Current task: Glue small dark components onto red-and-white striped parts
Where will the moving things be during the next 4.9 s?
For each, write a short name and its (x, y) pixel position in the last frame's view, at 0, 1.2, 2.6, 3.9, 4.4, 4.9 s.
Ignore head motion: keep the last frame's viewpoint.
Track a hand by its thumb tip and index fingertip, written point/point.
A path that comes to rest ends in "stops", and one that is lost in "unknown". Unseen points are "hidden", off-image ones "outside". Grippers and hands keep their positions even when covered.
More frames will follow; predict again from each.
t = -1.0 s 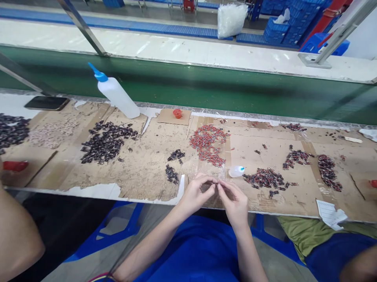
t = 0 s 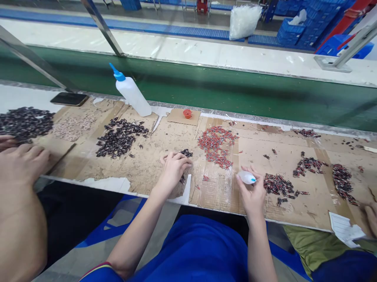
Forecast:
small glue bottle with blue tip: (247, 178) (241, 186) (246, 176) (240, 173) stops
red-and-white striped part: (206, 179) (206, 179) (206, 179) (219, 185) (224, 182) (221, 185)
left hand: (188, 161)/(191, 166) (216, 183)/(219, 179) (202, 172)/(209, 173) (205, 177)/(208, 181) (216, 180)/(219, 181) (217, 183)/(220, 185)
right hand: (237, 177)/(244, 172) (237, 182)/(237, 188) (236, 178)/(252, 181) (220, 188)/(217, 186) (225, 185)/(225, 183) (222, 188)/(221, 185)

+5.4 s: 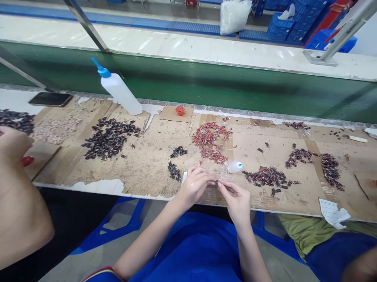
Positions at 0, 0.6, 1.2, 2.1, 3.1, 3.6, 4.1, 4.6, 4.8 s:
small glue bottle with blue tip: (235, 167) (235, 167) (235, 167) (237, 168) (241, 180) (231, 179) (233, 178) (235, 177) (243, 171)
left hand: (212, 180)/(216, 182) (215, 184)/(217, 184) (220, 189)/(222, 189) (174, 175)/(178, 178) (211, 182)/(212, 175) (208, 177)/(211, 172) (209, 177)/(211, 173) (209, 178)/(211, 177) (208, 175)/(211, 173)
right hand: (218, 184)/(216, 182) (219, 185)/(216, 183) (224, 190)/(220, 189) (229, 172)/(238, 166) (237, 178)/(236, 176) (227, 177)/(227, 180) (230, 175)/(228, 179) (233, 174)/(231, 177) (237, 173)/(244, 171)

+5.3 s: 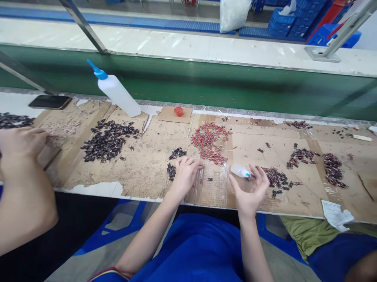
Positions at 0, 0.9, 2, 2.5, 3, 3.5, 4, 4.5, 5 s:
small glue bottle with blue tip: (240, 171) (240, 171) (240, 171) (240, 171) (240, 171) (243, 173) (252, 183) (243, 182) (233, 178)
small dark component: (210, 179) (212, 179) (215, 183) (217, 186) hidden hidden hidden hidden hidden
red-and-white striped part: hidden (218, 178) (216, 183) (217, 186) hidden hidden hidden hidden hidden
left hand: (200, 166)/(204, 169) (208, 179)/(211, 179) (213, 185)/(217, 185) (215, 188)/(218, 188) (183, 175)/(190, 173) (176, 177)/(183, 179) (205, 180)/(214, 181) (211, 177)/(211, 170) (210, 175)/(213, 171)
right hand: (230, 176)/(257, 169) (218, 181)/(216, 178) (217, 185)/(215, 183) (218, 188)/(216, 184) (249, 178)/(256, 169) (235, 174)/(245, 172) (248, 180)/(250, 177) (241, 178)/(238, 177) (229, 174)/(229, 179)

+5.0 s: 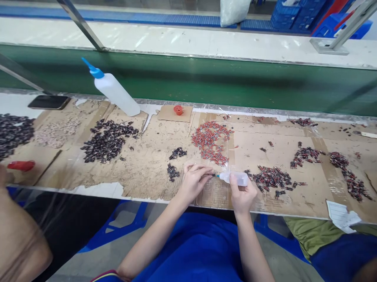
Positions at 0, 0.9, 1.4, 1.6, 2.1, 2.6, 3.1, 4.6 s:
small glue bottle with blue tip: (234, 179) (233, 178) (249, 175) (242, 171) (240, 164) stops
small dark component: (213, 175) (213, 175) (213, 175) (212, 176) (212, 176) (213, 177) (214, 177) (216, 183)
left hand: (211, 175)/(213, 171) (211, 175)/(212, 172) (209, 174)/(212, 172) (198, 171)/(203, 170) (204, 179)/(207, 182) (220, 188)/(223, 186) (209, 176)/(214, 179) (214, 185)/(217, 185)
right hand: (230, 174)/(230, 179) (230, 174)/(230, 180) (245, 174)/(247, 174) (232, 172)/(249, 173) (231, 164)/(251, 157) (218, 185)/(218, 181) (222, 181)/(222, 176) (217, 185)/(214, 180)

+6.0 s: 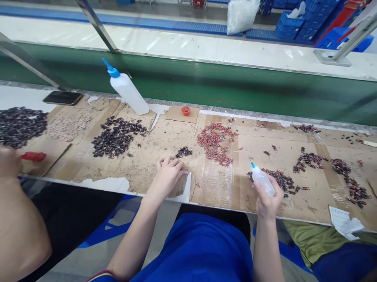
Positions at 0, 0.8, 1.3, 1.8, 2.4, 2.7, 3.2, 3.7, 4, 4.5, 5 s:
small glue bottle with blue tip: (263, 181) (263, 185) (240, 182) (235, 180) (237, 179) (234, 179) (244, 172) (239, 178) stops
red-and-white striped part: hidden hidden hidden hidden hidden hidden hidden hidden (223, 194) (226, 193) (229, 185)
left hand: (187, 169)/(185, 172) (198, 174)/(197, 176) (212, 180)/(214, 175) (212, 178)/(213, 175) (213, 178)/(214, 176) (212, 178)/(213, 177) (198, 171)/(202, 171) (200, 185)/(201, 188) (220, 191)/(218, 193) (222, 194)/(221, 188) (212, 179)/(216, 181)
right hand: (253, 179)/(257, 173) (263, 181)/(260, 178) (236, 177)/(236, 179) (231, 176)/(231, 181) (234, 175)/(233, 179) (231, 174)/(231, 180) (237, 175)/(250, 177) (231, 187)/(259, 186) (219, 200)/(222, 195) (231, 192)/(229, 193) (227, 191)/(228, 185)

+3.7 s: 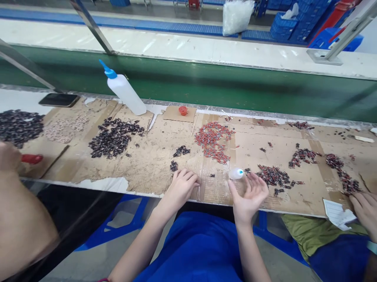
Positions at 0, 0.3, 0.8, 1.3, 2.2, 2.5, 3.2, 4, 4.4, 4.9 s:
small dark component: (213, 175) (213, 175) (213, 177) (213, 178) (218, 184) (218, 184) (216, 185) hidden hidden hidden
red-and-white striped part: hidden (221, 190) (223, 189) (226, 182) (219, 184) (219, 184) (217, 185) hidden hidden hidden
left hand: (198, 182)/(199, 186) (218, 187)/(216, 189) (219, 190)/(219, 185) (210, 176)/(214, 178) (215, 182)/(219, 184) (216, 182)/(219, 184) (213, 183)/(216, 182) (217, 179)/(218, 171) (221, 150)/(219, 135) (201, 162)/(203, 144)
right hand: (229, 183)/(255, 181) (217, 196)/(220, 191) (228, 188)/(226, 189) (225, 187)/(225, 181) (220, 187)/(216, 183) (219, 185)/(216, 183) (216, 187)/(214, 186) (253, 188)/(253, 184) (230, 181)/(244, 166) (230, 176)/(233, 168)

